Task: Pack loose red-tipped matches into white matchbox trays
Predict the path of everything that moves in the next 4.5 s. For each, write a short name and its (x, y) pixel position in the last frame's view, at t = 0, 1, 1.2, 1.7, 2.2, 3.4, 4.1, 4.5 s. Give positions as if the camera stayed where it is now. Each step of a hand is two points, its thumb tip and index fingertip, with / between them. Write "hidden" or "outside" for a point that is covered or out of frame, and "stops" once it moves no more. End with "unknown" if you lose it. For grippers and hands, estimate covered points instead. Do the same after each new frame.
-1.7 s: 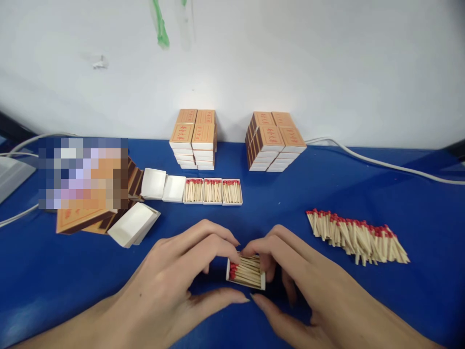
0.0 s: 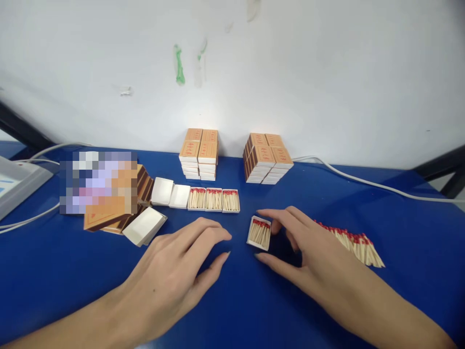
white tray filled with matches: (259, 234) (247, 199) stops
empty white matchbox tray: (179, 196) (179, 196) (179, 196) (179, 198) (223, 240) (232, 261) (232, 260) (233, 266)
large pile of loose matches: (356, 245) (356, 245) (356, 245) (356, 245) (356, 245) (356, 245) (356, 245) (341, 237)
left hand: (218, 252)/(230, 243) (213, 249)/(221, 248) (191, 223)/(192, 209) (179, 214)/(182, 211) (206, 256)/(223, 253) (229, 268)/(239, 254) (234, 265)/(240, 258) (236, 273)/(243, 263)
right hand: (258, 247)/(256, 218) (249, 210)/(245, 191) (255, 213)/(255, 189) (290, 204)/(287, 199) (305, 198)/(306, 203) (304, 209)/(331, 231) (343, 184)/(355, 197) (321, 221)/(363, 215)

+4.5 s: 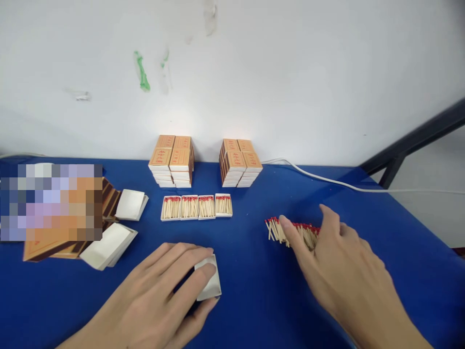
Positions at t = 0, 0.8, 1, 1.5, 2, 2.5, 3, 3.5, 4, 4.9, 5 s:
large pile of loose matches: (302, 236) (288, 233) (286, 232) (282, 232) (297, 226) stops
small bunch of matches: hidden hidden hidden hidden hidden (266, 227) (251, 231) (245, 250) (247, 252) (243, 249) (242, 249)
left hand: (208, 285)/(216, 273) (209, 290)/(217, 278) (210, 289)/(218, 278) (211, 292)/(218, 277) (210, 295)/(216, 280) (211, 295)/(218, 278) (211, 296)/(218, 277) (212, 285)/(218, 273) (215, 287)/(219, 274) stops
right hand: (287, 222)/(323, 212) (269, 218)/(299, 211) (267, 219)/(295, 210) (263, 220)/(289, 202) (326, 223)/(331, 218) (267, 230)/(274, 235) (257, 226)/(268, 239) (252, 240)/(261, 259) (255, 239)/(267, 261) (245, 244)/(257, 255) (246, 244)/(256, 253)

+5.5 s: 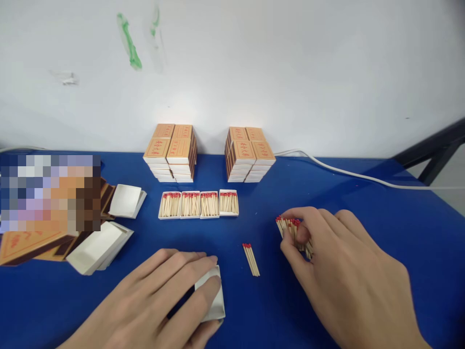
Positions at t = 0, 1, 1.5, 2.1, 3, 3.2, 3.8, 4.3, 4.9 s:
small bunch of matches: hidden (268, 232) (256, 255) stops
small bunch of matches: hidden hidden hidden hidden (275, 227) (275, 226) (273, 226) (266, 225) (267, 252)
right hand: (295, 227)/(292, 228) (280, 231)/(286, 247) (266, 252)/(272, 267) (291, 231)/(286, 227) (285, 225)/(294, 240) (283, 227)/(290, 237) (276, 227)/(288, 237) (270, 222)/(282, 236) (280, 248)/(282, 262)

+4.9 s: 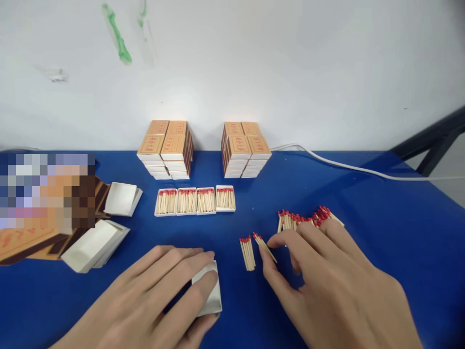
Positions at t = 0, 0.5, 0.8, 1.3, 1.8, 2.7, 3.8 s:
small bunch of matches: (264, 246) (258, 249) (256, 253) stops
few red-tipped matches: hidden hidden hidden hidden hidden (271, 222) (260, 247)
right hand: (276, 242)/(278, 256) (272, 247)/(275, 262) (273, 241)/(276, 259) (275, 239)/(276, 257) (272, 239)/(274, 249) (289, 225)/(290, 243) (279, 253)/(278, 261)

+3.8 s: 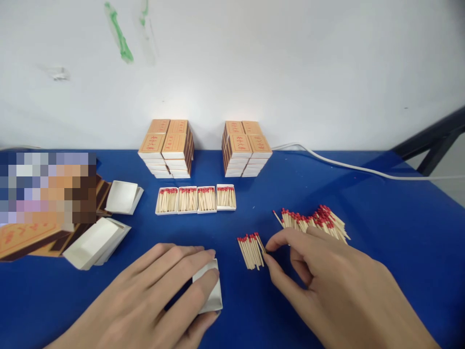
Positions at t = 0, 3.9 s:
right hand: (280, 251)/(279, 260) (281, 237)/(284, 251)

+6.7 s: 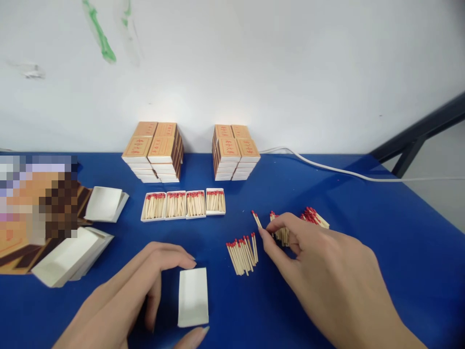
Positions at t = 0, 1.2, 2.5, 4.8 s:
few red-tipped matches: (257, 221) (260, 242) (259, 247) (257, 249)
left hand: (189, 255)/(190, 263) (195, 312)/(201, 269) unknown
right hand: (273, 228)/(277, 242) (273, 244)/(277, 258) (271, 244)/(272, 254) (267, 230)/(275, 242)

